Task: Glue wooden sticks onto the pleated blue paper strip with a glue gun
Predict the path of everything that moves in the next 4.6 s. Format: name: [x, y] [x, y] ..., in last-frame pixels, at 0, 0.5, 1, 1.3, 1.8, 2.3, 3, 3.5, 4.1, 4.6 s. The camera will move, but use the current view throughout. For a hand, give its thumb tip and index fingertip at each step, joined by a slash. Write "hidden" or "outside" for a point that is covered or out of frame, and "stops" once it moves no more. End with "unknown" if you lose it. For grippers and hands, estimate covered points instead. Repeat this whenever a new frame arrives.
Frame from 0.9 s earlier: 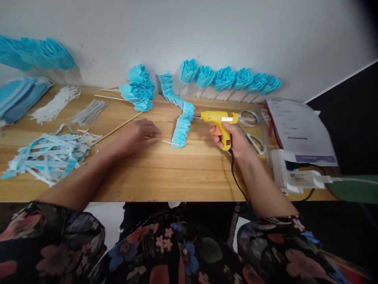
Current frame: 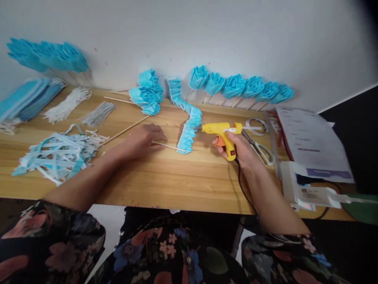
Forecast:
yellow hot glue gun: [224, 132] [223, 131] [224, 131] [224, 132] [225, 132] [227, 131] [230, 122] [201, 56] [164, 59] [229, 88]
left hand: [166, 145]/[166, 144] [136, 106]/[139, 109] [130, 109]/[134, 98] [132, 110]/[135, 98] [124, 80]/[129, 69] [141, 78]/[142, 78] [131, 79]/[134, 77] [138, 85]/[142, 85] [141, 84]/[136, 87] [140, 80]/[135, 83]
right hand: [224, 130]/[216, 143] [223, 131]/[215, 142] [224, 130]/[216, 140] [224, 130]/[215, 139] [224, 130]/[213, 143] [225, 130]/[215, 143] [229, 119]/[219, 131] [194, 45]/[192, 76] [152, 52]/[164, 76] [229, 82]/[219, 91]

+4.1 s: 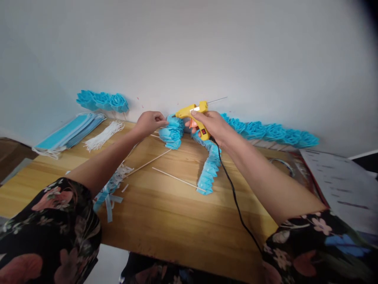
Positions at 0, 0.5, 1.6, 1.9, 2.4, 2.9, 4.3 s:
yellow hot glue gun: [195, 113] [255, 142] [243, 193] [234, 190] [244, 191] [242, 191] [237, 192]
left hand: [167, 123]/[163, 124] [167, 119]/[162, 121] [184, 179]/[180, 180] [185, 181]/[181, 183] stops
right hand: [186, 108]/[192, 124] [255, 136]/[245, 142] [242, 197]/[232, 200] [233, 195]/[226, 198] [245, 196]/[234, 195] [240, 196]/[234, 200] [235, 197]/[231, 201]

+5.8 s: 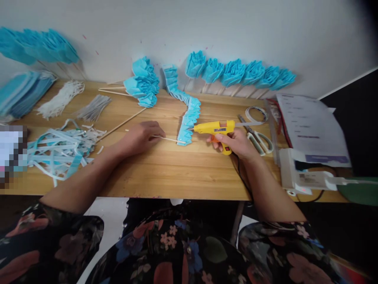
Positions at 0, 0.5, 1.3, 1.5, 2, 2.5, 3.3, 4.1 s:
thin wooden stick: [158, 136] [156, 136] [159, 137] [159, 137] [161, 138] [161, 138] [158, 137] [163, 143]
right hand: [212, 135]/[210, 140] [211, 137]/[210, 140] [208, 140]/[208, 142] [206, 141]/[207, 144] [213, 137]/[212, 142] [217, 127]/[211, 137] [211, 130]/[210, 138] [219, 130]/[214, 134]

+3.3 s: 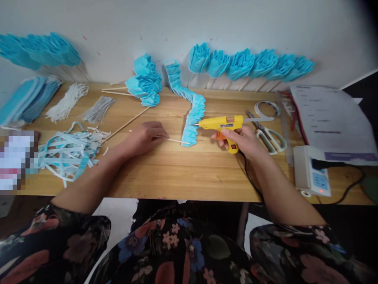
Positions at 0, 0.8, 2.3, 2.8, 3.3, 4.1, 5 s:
yellow hot glue gun: [224, 125] [230, 125] [236, 120] hidden hidden [238, 114] [225, 129]
thin wooden stick: [162, 137] [167, 143] [166, 142] [167, 143] [167, 142] [167, 142] [162, 142]
right hand: [217, 130]/[216, 137] [226, 128]/[221, 133] [226, 128]/[228, 127] unknown

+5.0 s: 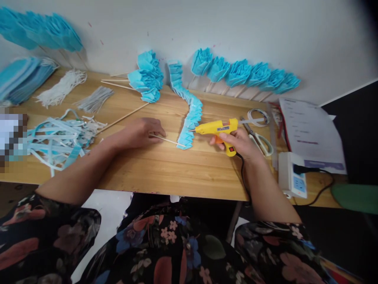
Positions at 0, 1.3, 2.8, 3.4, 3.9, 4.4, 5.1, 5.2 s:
yellow hot glue gun: [220, 129] [218, 134] [223, 133] [232, 119] [239, 114] [252, 108] [245, 113] [242, 114]
right hand: [217, 134]/[213, 142] [213, 142]/[214, 147] [218, 140]/[218, 145] [233, 115]/[220, 130] [243, 108]/[226, 119] [256, 102]/[238, 112] [243, 108]/[232, 117] [242, 109]/[231, 119]

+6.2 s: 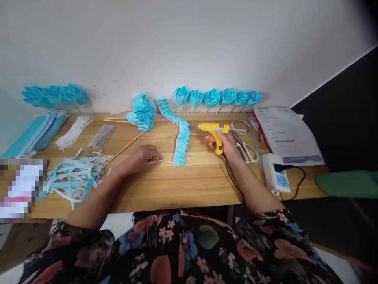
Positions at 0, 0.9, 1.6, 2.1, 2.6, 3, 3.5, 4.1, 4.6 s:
yellow hot glue gun: [215, 130] [215, 130] [215, 131] [215, 132] [214, 134] [213, 137] stops
left hand: [161, 159]/[161, 161] [160, 160]/[161, 161] [160, 160]/[161, 160] [160, 160]/[161, 161] [160, 159]/[157, 163] [158, 156]/[157, 159] [156, 158]/[155, 162] [154, 162]/[153, 166] [155, 163]/[154, 165]

